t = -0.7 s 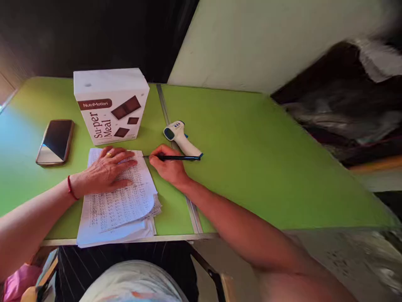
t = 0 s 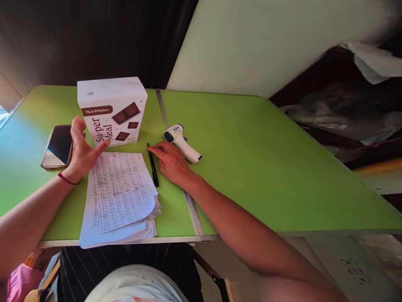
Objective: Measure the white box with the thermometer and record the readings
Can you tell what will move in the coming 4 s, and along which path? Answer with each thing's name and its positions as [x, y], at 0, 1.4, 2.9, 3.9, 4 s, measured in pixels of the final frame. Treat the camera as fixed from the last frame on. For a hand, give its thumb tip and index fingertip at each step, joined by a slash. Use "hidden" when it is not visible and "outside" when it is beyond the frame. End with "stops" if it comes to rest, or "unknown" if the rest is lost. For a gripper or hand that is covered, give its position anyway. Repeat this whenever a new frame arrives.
white Super Meal box: [114, 115] [130, 127] stops
white and blue infrared thermometer: [181, 143] [153, 164] [145, 167] stops
black pen: [153, 165] hidden [159, 158] stops
left hand: [111, 145]/[89, 120] [119, 150]/[114, 141] [122, 153]/[116, 141] stops
right hand: [161, 154]/[146, 149] [141, 176]/[143, 173] [134, 170]/[137, 175] stops

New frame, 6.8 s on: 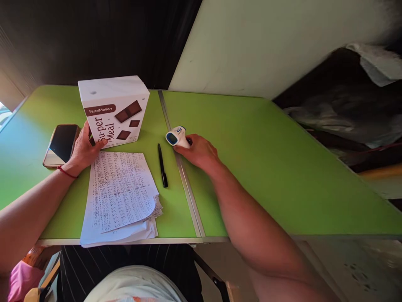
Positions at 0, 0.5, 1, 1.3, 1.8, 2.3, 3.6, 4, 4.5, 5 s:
black pen: [162, 165] [162, 165] [162, 165] [171, 169] [199, 159] [177, 155] [173, 161] stops
left hand: [107, 141]/[99, 125] [103, 141]/[99, 129] [123, 156]/[125, 147] [131, 174]/[136, 160] [135, 183]/[141, 166] stops
right hand: [174, 148]/[182, 141] [177, 149]/[184, 142] [163, 157]/[164, 149] [163, 156]/[157, 147] [170, 148]/[163, 151] [147, 160]/[148, 160] stops

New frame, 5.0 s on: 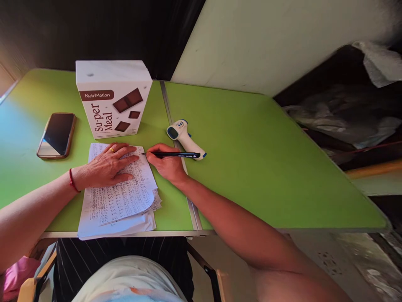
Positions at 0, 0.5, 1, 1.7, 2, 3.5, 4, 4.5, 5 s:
white Super Meal box: [114, 102] [114, 102] [114, 102] [114, 102] [114, 102] [114, 102] [113, 99] [123, 110] [128, 113]
white and blue infrared thermometer: [185, 138] [185, 138] [185, 138] [185, 138] [185, 138] [185, 138] [180, 134] [176, 140] [149, 153]
black pen: [171, 154] [171, 154] [174, 154] [173, 154] [173, 154] [152, 164] [149, 164] [149, 164] hidden
right hand: [145, 154]/[145, 156] [145, 155]/[145, 157] [147, 153]/[146, 156] [147, 153]/[147, 156] [147, 154]/[148, 156] [154, 151]/[140, 148] [173, 144]/[181, 140] [155, 152]/[149, 144] [139, 161]/[139, 161]

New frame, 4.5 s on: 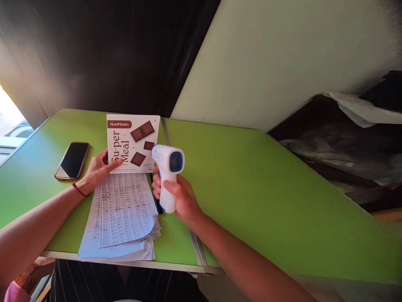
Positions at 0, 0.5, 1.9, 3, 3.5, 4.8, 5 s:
white Super Meal box: [133, 143] [136, 145] [137, 143] [136, 142] [136, 142] [125, 137] [128, 137]
white and blue infrared thermometer: [168, 172] [152, 179] [149, 181] [149, 180] [149, 180] [179, 163] [176, 162]
left hand: [125, 160]/[121, 156] [126, 162]/[122, 156] [127, 163]/[122, 157] [127, 164]/[122, 156] [127, 165]/[121, 156] [115, 158]/[108, 141] [106, 151]/[94, 137]
right hand: [159, 179]/[154, 171] [145, 185]/[145, 186] [139, 187]/[143, 189] [138, 186]/[143, 189] [139, 186]/[143, 190] [174, 169]/[181, 166] [165, 172]/[170, 169]

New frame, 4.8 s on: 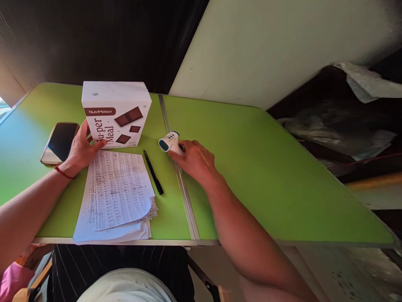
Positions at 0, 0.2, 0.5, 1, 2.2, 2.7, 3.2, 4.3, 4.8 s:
black pen: [153, 172] [153, 172] [158, 174] [165, 160] [171, 163] stops
left hand: [106, 141]/[97, 123] [95, 134]/[80, 117] [121, 158]/[123, 153] [132, 180]/[138, 168] stops
right hand: [168, 151]/[175, 148] [160, 154]/[164, 151] [153, 165]/[152, 160] [158, 152]/[160, 147] [145, 165]/[146, 166] [147, 163]/[148, 165] stops

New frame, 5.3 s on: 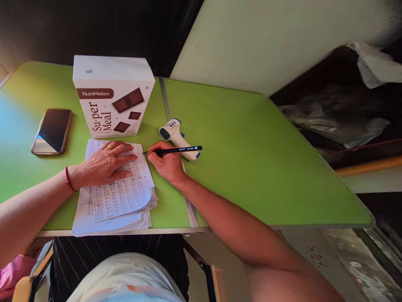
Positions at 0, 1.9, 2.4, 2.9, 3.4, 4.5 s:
white Super Meal box: [114, 99] hidden [120, 96] [128, 78] [127, 106] [128, 105]
white and blue infrared thermometer: [178, 138] [171, 133] [162, 142] [151, 146] [148, 149] [146, 148]
black pen: [173, 150] [153, 161] hidden hidden hidden hidden
right hand: [148, 154]/[149, 155] [168, 144]/[174, 141] [149, 152]/[149, 153] [141, 157]/[142, 156] [138, 153]/[141, 157] [136, 150]/[137, 158]

